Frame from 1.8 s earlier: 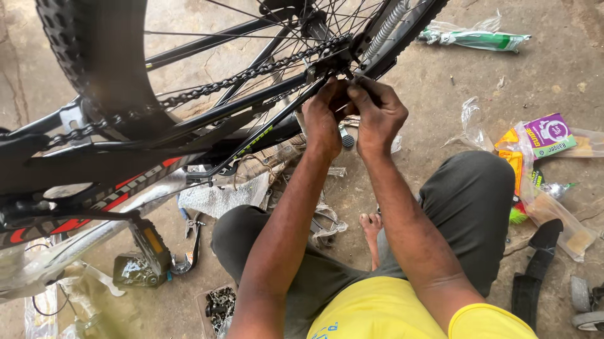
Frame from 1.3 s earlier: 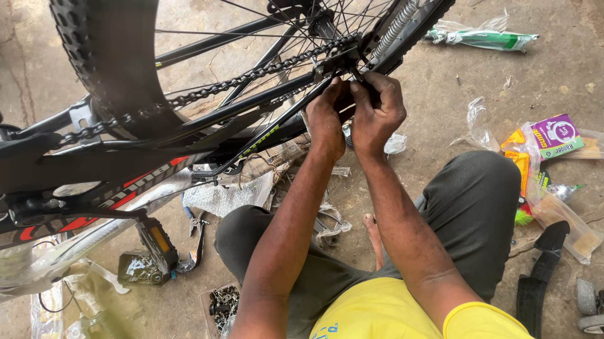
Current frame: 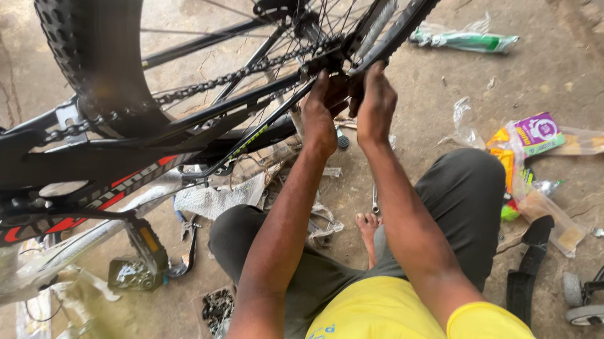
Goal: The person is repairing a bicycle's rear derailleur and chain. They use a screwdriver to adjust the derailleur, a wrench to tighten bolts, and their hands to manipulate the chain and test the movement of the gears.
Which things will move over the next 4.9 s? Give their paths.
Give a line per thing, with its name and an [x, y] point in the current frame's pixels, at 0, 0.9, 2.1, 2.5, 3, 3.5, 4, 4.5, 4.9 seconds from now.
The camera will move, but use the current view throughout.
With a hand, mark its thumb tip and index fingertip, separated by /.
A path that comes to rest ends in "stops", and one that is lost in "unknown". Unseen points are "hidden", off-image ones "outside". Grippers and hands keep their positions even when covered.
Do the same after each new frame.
silver ring wrench: [375, 193] [375, 193] [376, 175] [372, 127] [398, 86] [402, 66] [353, 112] [413, 59] [404, 49]
black bicycle with red decals: [179, 137] [179, 137] [179, 137] [179, 137] [179, 137] [179, 137] [174, 138] [158, 144] [172, 137]
left hand: [320, 80]/[342, 87] [309, 80]/[325, 77] [286, 73]/[321, 81] [304, 70]/[328, 82] [322, 66]/[329, 99] [326, 104]/[320, 95] [223, 120]/[201, 104] [217, 122]/[186, 96] [267, 111]/[207, 87]
right hand: [360, 76]/[350, 96] [347, 100]/[334, 92] [376, 167]/[381, 165] [366, 118]/[363, 119] [383, 83]/[385, 84] [370, 79]/[382, 70] [351, 100]/[342, 105] [454, 44]/[413, 33] [452, 35]/[413, 35]

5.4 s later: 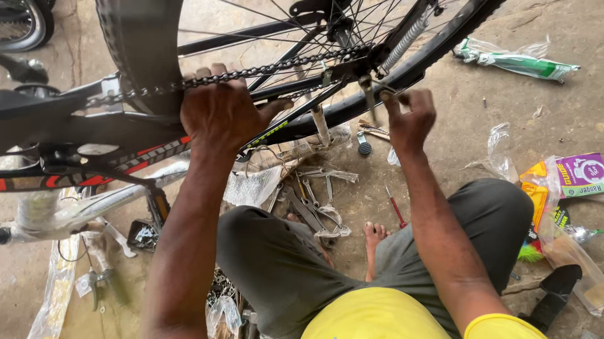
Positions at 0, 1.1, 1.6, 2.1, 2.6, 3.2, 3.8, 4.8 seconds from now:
silver ring wrench: [394, 97] [342, 103] [425, 84] [426, 75] [358, 122] [332, 113] [341, 120] [412, 79]
black bicycle with red decals: [196, 118] [204, 110] [207, 110] [197, 107] [219, 112] [213, 115] [221, 111] [209, 113]
left hand: [286, 106]/[232, 117] [291, 99]/[234, 111] [293, 101]/[237, 112] [293, 101]/[235, 107] [310, 95]/[256, 110] [304, 98]/[251, 114] [314, 100]/[256, 101] [306, 93]/[244, 89]
right hand: [398, 87]/[396, 93] [357, 108]/[341, 111] [369, 94]/[372, 97] [385, 82]/[401, 75] [364, 117]/[347, 131] [354, 113]/[335, 125] [372, 105]/[348, 116] [372, 82]/[376, 72]

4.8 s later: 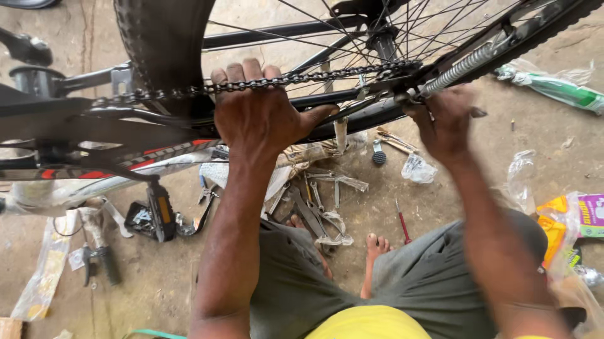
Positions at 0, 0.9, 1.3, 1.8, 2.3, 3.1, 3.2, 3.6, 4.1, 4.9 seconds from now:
silver ring wrench: [444, 105] [457, 106] [420, 109] [438, 110] [439, 111] [435, 117] [434, 111] [383, 143] [354, 132] [448, 124]
black bicycle with red decals: [222, 118] [224, 114] [216, 125] [231, 131] [231, 131] [231, 131] [231, 131] [224, 117] [221, 113] [229, 129]
black bicycle pedal: [161, 211] [161, 211] [161, 211] [213, 193] [75, 259] [163, 196] stops
left hand: [330, 109]/[263, 96] [325, 115]/[262, 88] [297, 116]/[255, 114] [211, 196]/[215, 187] [92, 240]/[88, 234] [220, 185]/[193, 180] [271, 186]/[235, 171] [292, 127]/[256, 79] [312, 125]/[259, 118] [329, 123]/[267, 79]
right hand: [399, 102]/[405, 91] [404, 108]/[414, 87] [394, 104]/[397, 107] [410, 104]/[418, 110] [410, 102]/[415, 109] [408, 106]/[413, 113] [413, 104]/[415, 111] [405, 126]/[381, 129] [401, 110]/[381, 110] [416, 122]/[423, 119]

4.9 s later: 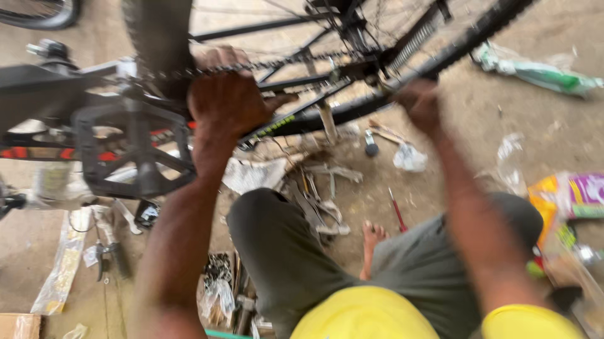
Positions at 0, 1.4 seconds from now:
silver ring wrench: [413, 94] [403, 86]
left hand: [297, 93]/[238, 55] [302, 90]/[249, 99]
right hand: [382, 92]/[393, 93] [443, 69]/[419, 76]

